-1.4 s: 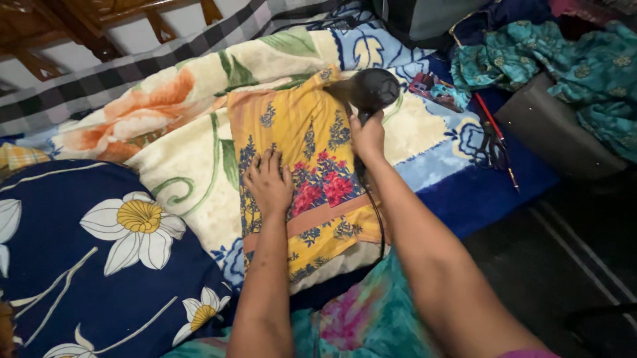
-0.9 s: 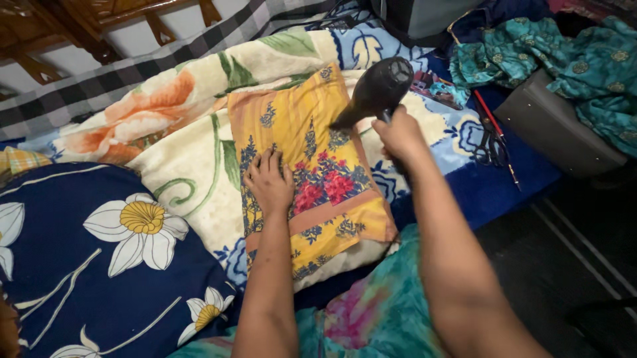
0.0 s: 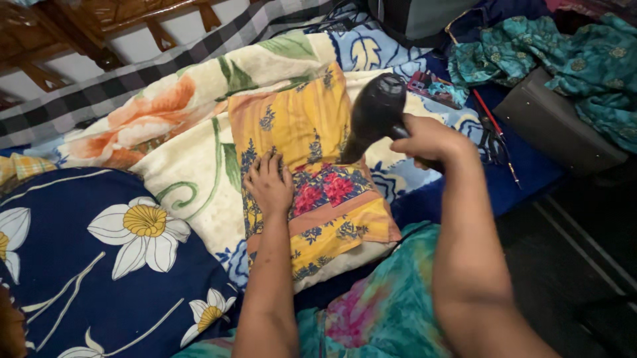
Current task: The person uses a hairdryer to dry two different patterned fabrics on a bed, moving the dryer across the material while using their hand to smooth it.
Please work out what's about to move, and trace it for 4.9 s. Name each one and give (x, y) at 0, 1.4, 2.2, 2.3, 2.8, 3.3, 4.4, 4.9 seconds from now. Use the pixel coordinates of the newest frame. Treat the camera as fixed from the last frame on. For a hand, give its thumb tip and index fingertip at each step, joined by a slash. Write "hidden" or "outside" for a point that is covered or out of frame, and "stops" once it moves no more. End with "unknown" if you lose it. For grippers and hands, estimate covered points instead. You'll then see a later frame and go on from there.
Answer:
black hairdryer: (376, 111) (383, 103) (345, 107) (354, 108) (347, 95) (350, 84) (289, 114) (304, 107)
left hand: (284, 167)/(277, 155) (283, 168)/(278, 156) (283, 168)/(278, 156) (284, 167)/(279, 156) (282, 168)/(276, 156) (282, 168)/(277, 156) (258, 171)/(248, 163) (261, 168)/(248, 162)
right hand: (395, 149)/(396, 133) (394, 138)/(399, 130) (360, 142)/(366, 132) (371, 147)/(380, 140) (354, 132)/(362, 113) (359, 126)/(368, 104) (302, 148)/(311, 124) (324, 150)/(331, 126)

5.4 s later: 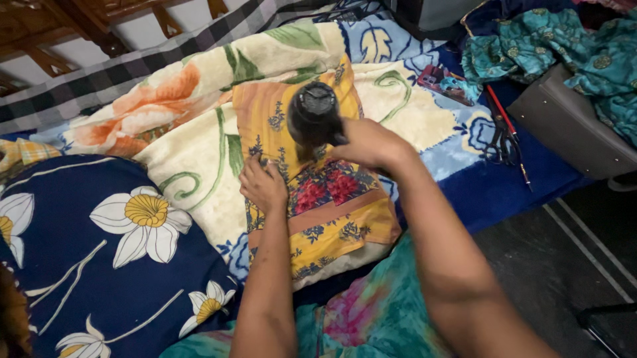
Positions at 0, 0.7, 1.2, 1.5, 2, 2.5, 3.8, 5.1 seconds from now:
black hairdryer: (314, 116) (340, 109) (352, 102) (453, 117) (563, 254) (534, 262) (330, 104) (398, 86)
left hand: (271, 163)/(258, 155) (294, 165)/(279, 144) (341, 160)/(326, 147) (353, 168)/(351, 155) (401, 183)/(398, 173) (419, 187)/(420, 179) (302, 163)/(285, 143) (304, 166)/(288, 145)
right hand: (336, 156)/(340, 134) (360, 149)/(362, 140) (364, 139)/(372, 135) (442, 158)/(451, 149) (531, 250)/(540, 260) (513, 262)/(523, 277) (323, 142)/(346, 116) (376, 122)/(390, 111)

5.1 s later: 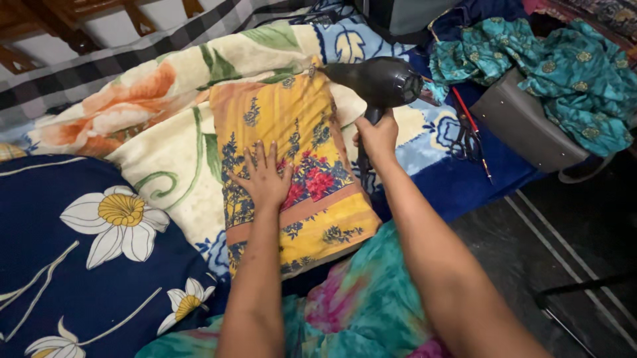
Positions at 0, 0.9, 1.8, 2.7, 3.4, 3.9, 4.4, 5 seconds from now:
black hairdryer: (380, 84) (346, 97) (395, 84) (419, 90) (396, 99) (380, 78) (379, 84) (368, 88)
left hand: (289, 164)/(272, 143) (291, 163)/(273, 142) (244, 169)/(232, 161) (319, 145)/(315, 142) (283, 170)/(274, 150) (308, 189)/(301, 161) (329, 181)/(329, 177) (329, 185)/(328, 184)
right hand: (361, 120)/(373, 108) (343, 138)/(352, 128) (369, 118)/(381, 111) (390, 116)/(402, 112) (390, 138)/(398, 137) (360, 109)/(378, 107) (358, 115)/(371, 113) (353, 117)/(370, 110)

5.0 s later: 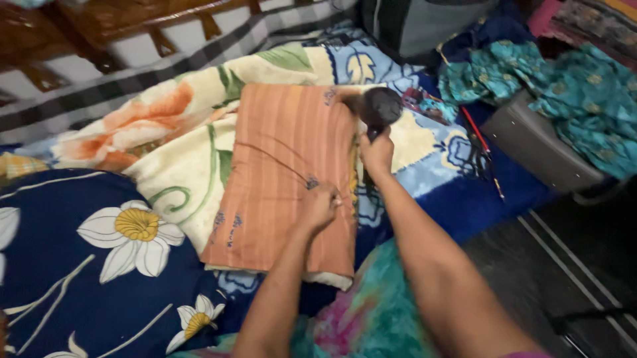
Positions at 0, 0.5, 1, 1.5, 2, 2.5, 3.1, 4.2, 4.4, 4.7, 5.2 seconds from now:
black hairdryer: (377, 108) (340, 119) (327, 107) (300, 137) (294, 126) (257, 129) (328, 134) (337, 125) (341, 122) (355, 133) (313, 112)
left hand: (338, 200)/(337, 200) (339, 196)/(337, 195) (319, 191)/(302, 181) (267, 178)/(235, 167) (277, 189)/(239, 179) (272, 185)/(234, 182) (267, 184)/(236, 181) (312, 170)/(295, 150) (336, 182)/(302, 154) stops
right hand: (363, 135)/(379, 129) (339, 153)/(356, 140) (325, 140)/(339, 125) (309, 167)/(325, 155) (299, 159)/(313, 150) (277, 153)/(281, 141) (341, 171)/(353, 139) (342, 158)/(357, 144) (344, 155)/(359, 142) (357, 168)/(370, 152) (314, 138)/(331, 123)

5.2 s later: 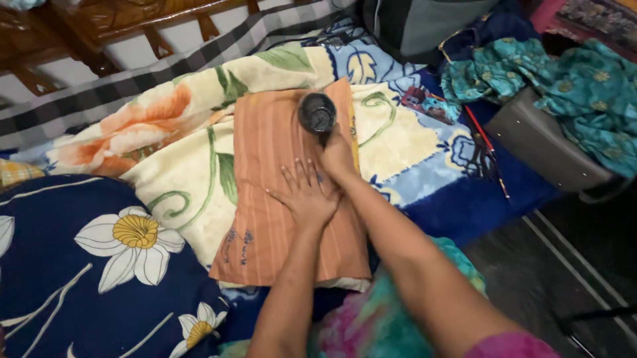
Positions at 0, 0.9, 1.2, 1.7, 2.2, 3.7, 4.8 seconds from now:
black hairdryer: (317, 114) (363, 138) (350, 126) (356, 114) (280, 123) (256, 103) (367, 117)
left hand: (340, 189)/(307, 162) (342, 189)/(310, 160) (340, 187)/(308, 160) (342, 188)/(310, 161) (339, 186)/(307, 158) (290, 184)/(246, 169) (290, 187)/(248, 175)
right hand: (318, 141)/(335, 125) (358, 174)/(375, 158) (347, 154)/(362, 138) (354, 146)/(365, 131) (285, 146)/(298, 136) (261, 123)/(273, 110) (354, 143)/(373, 134)

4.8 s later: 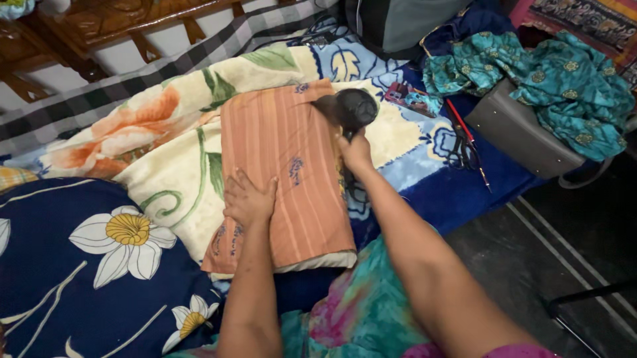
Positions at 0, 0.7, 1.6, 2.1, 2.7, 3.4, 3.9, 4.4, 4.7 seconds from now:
black hairdryer: (350, 109) (307, 135) (261, 163) (285, 138) (322, 125) (358, 112) (341, 100) (318, 120) (296, 124)
left hand: (276, 180)/(235, 169) (269, 207)/(247, 181) (257, 215)/(231, 197) (289, 220)/(280, 192) (287, 216)/(281, 194) (289, 216)/(281, 193) (287, 215)/(280, 194) (287, 217)/(280, 194) (282, 209)/(272, 189)
right hand: (338, 135)/(357, 127) (317, 166)/(324, 154) (279, 192)/(284, 173) (283, 165)/(296, 149) (321, 152)/(340, 144) (354, 144)/(368, 138) (328, 125)/(344, 125) (314, 146)/(334, 137) (297, 151)/(316, 137)

